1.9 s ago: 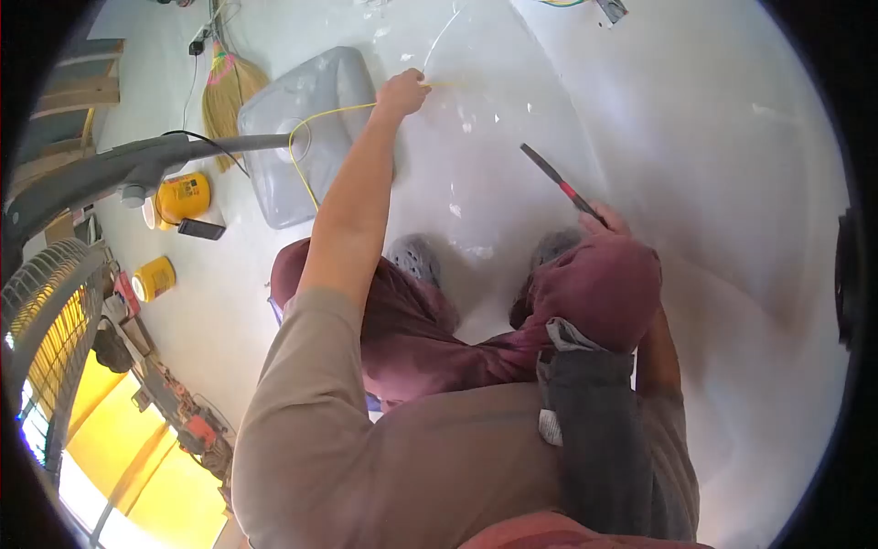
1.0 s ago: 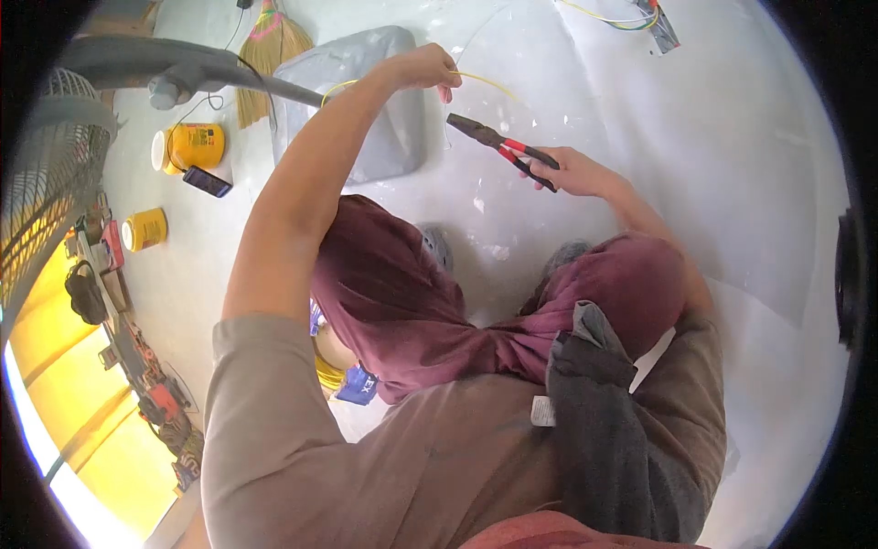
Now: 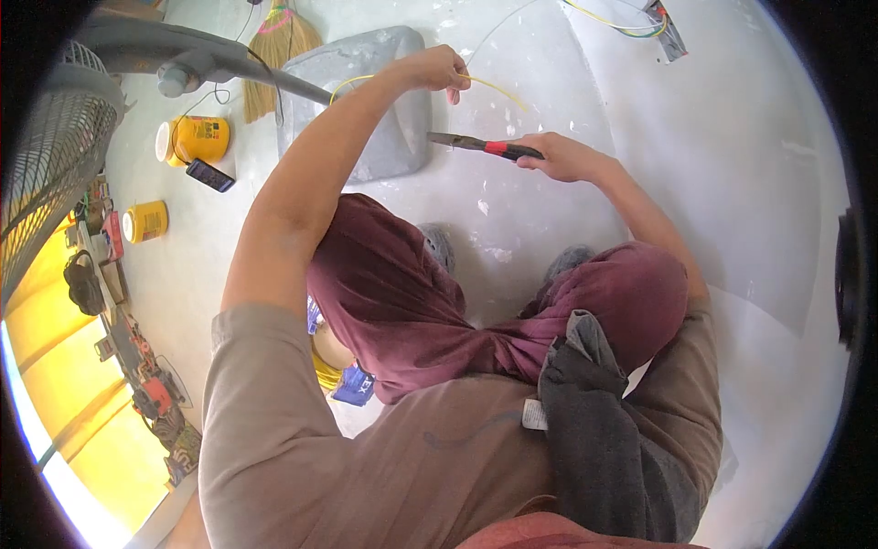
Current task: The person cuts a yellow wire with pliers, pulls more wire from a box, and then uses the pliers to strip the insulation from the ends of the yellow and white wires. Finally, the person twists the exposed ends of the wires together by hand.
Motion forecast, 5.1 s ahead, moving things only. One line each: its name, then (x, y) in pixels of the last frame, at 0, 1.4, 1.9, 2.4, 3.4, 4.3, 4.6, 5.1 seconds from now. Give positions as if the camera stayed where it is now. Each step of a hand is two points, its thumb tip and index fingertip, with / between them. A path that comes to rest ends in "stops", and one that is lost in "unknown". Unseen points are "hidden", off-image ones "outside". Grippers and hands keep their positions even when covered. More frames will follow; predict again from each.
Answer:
red and black pliers: (488, 147) (543, 172) (551, 172) stops
yellow wire: (351, 80) (383, 92) (415, 106) (391, 125) (390, 25) (387, 24) (384, 26) (373, 35)
thin white wire: (477, 48) (499, 97) (530, 92) (544, 88) (531, 59) stops
left hand: (471, 86)/(462, 89) (484, 134)/(480, 126) (514, 171)/(498, 163) (545, 85)/(529, 78) (541, 42)/(529, 36) (529, 51)/(525, 50) (518, 63)/(518, 61) (513, 67)/(514, 68)
right hand: (518, 163)/(503, 147) (559, 186)/(569, 161) (522, 112)/(514, 109) (535, 127)/(535, 118) (509, 107)/(511, 95) (499, 87)/(523, 62) (500, 93)/(520, 73) (501, 95)/(518, 73)

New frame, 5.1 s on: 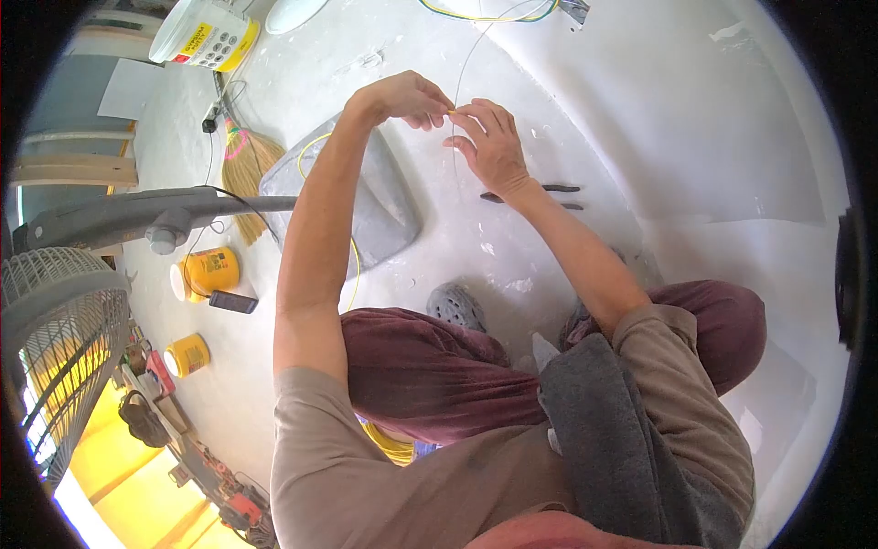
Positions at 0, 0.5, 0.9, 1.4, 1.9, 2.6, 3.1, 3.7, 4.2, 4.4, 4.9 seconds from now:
yellow wire: (314, 140) (321, 135) (323, 138) (324, 136) (315, 131) (325, 124) (328, 118) (329, 116) (332, 117) (331, 117) (340, 117)
thin white wire: (457, 99) (460, 97) (462, 96) (463, 86) (464, 75) (464, 83) stops
left hand: (447, 112)/(451, 111) (455, 111)/(451, 109) (451, 113)/(454, 113) (448, 110)/(450, 111) (448, 107)/(447, 108) (452, 113)/(445, 116) (440, 114)/(433, 120) (441, 112)/(435, 119) (444, 114)/(440, 118) (449, 115)/(439, 119) (475, 125)/(446, 118)
right hand: (450, 143)/(453, 116) (452, 143)/(455, 121) (455, 142)/(456, 124) (458, 115)/(459, 116) (454, 92)/(462, 102) (450, 98)/(459, 108) (449, 106)/(450, 117) (447, 103)/(455, 112) (450, 101)/(453, 117) stops

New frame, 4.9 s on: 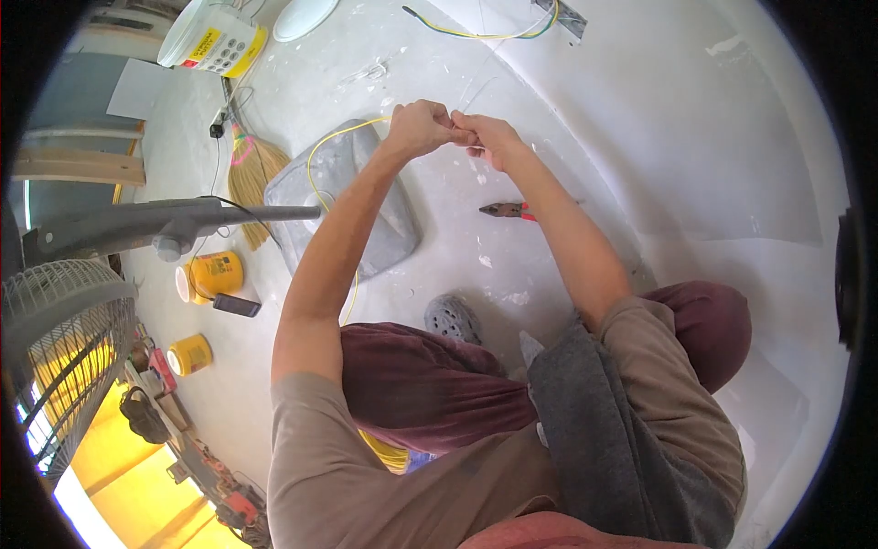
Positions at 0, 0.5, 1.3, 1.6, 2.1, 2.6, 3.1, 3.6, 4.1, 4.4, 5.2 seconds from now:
yellow wire: (340, 132) (342, 136) (344, 138) (348, 137) (347, 140) (349, 149) (357, 155) (356, 170) (355, 172) (350, 180) (346, 179)
thin white wire: (462, 99) (461, 99) (467, 96) (468, 100) (468, 105) (475, 126) (477, 128) (474, 128) (474, 123) (473, 122) (459, 124)
left hand: (471, 141)/(444, 133) (466, 140)/(443, 132) (464, 136)/(450, 135) (467, 137)/(456, 138) (468, 134)/(456, 135) (472, 149)/(465, 151) (477, 145)/(472, 146) (476, 142)/(473, 144) (475, 143)/(468, 147) (471, 145)/(463, 149) (463, 145)/(458, 142)
right hand: (452, 116)/(451, 125) (458, 109)/(478, 106) (467, 125)/(467, 112) (470, 124)/(470, 116) (466, 124)/(470, 125) (466, 147)/(467, 159) (475, 152)/(472, 164) (480, 138)/(470, 143) (475, 140)/(471, 135) (472, 139)/(470, 134) (531, 211)/(524, 196)

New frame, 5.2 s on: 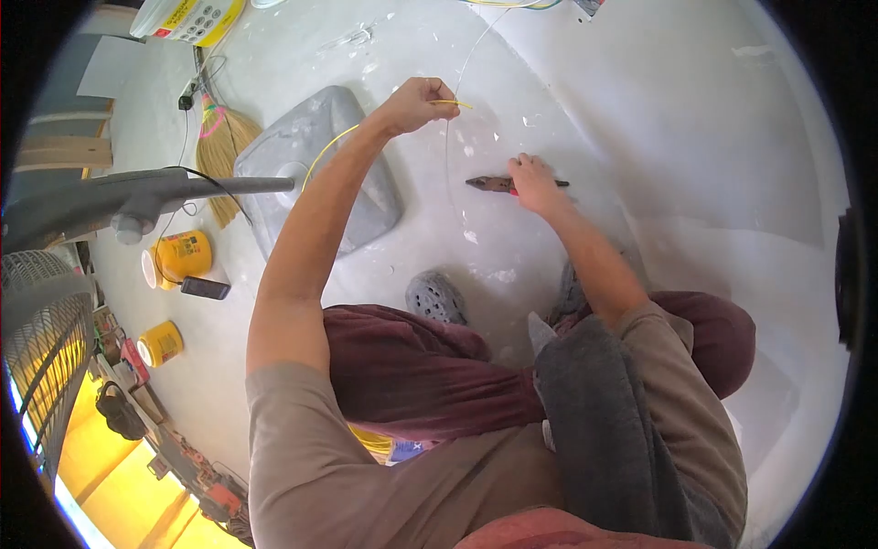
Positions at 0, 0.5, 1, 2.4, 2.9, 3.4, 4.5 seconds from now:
red and black pliers: (512, 185) (533, 147) (521, 124) (501, 126) stops
left hand: (459, 112)/(453, 109) (459, 115)/(451, 107) (458, 111)/(450, 105) (463, 120)/(472, 99) stops
right hand: (521, 186)/(514, 170) (532, 169)/(540, 166) (515, 136)/(520, 142) (505, 142)/(496, 130) stops

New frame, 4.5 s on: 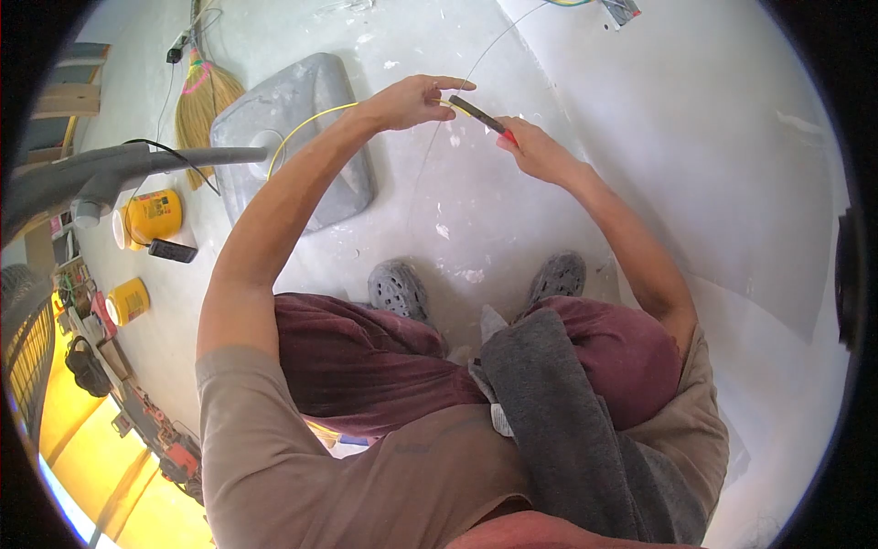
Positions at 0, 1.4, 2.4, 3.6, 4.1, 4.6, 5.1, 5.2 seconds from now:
right hand: (500, 138)/(495, 124) (503, 136)/(509, 136) (507, 137)/(506, 127) (510, 132)/(510, 126) (501, 144)/(509, 136) (509, 135)/(511, 129) stops

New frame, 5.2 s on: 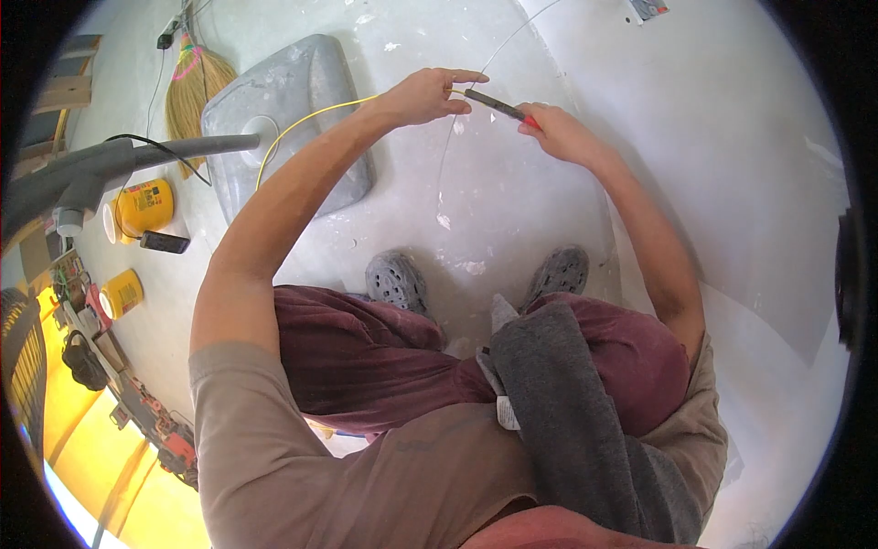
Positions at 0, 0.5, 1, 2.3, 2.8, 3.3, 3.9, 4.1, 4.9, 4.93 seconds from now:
red and black pliers: (519, 115) (517, 118) (514, 115) (503, 82) (491, 80) (486, 73) (486, 70) (485, 69) (493, 80) (494, 84)
yellow wire: (307, 117) (306, 115) (312, 108) (322, 102) (323, 95) (326, 99) (320, 115) (316, 124) (267, 174) (267, 174)
thin white wire: (481, 71) (481, 70) (474, 65) (470, 78) (466, 80) (475, 61) (465, 59) (463, 58) (450, 61) (450, 60)
left hand: (469, 114)/(485, 82) (465, 119)/(485, 82) (465, 108)/(472, 81) (471, 107)/(452, 97) (484, 114)/(449, 98) (472, 106)/(446, 99) (453, 93)/(437, 94) (447, 93)/(438, 94) (432, 93)/(430, 89) (433, 92)/(431, 88)
right hand: (521, 127)/(520, 115) (513, 127)/(516, 122) (513, 126)/(513, 120) (480, 82)/(477, 85) (469, 91)/(463, 80) (460, 92)/(465, 85) (453, 82)/(461, 73) (451, 78)/(460, 70) (470, 73)/(467, 80) (475, 77)/(470, 85)

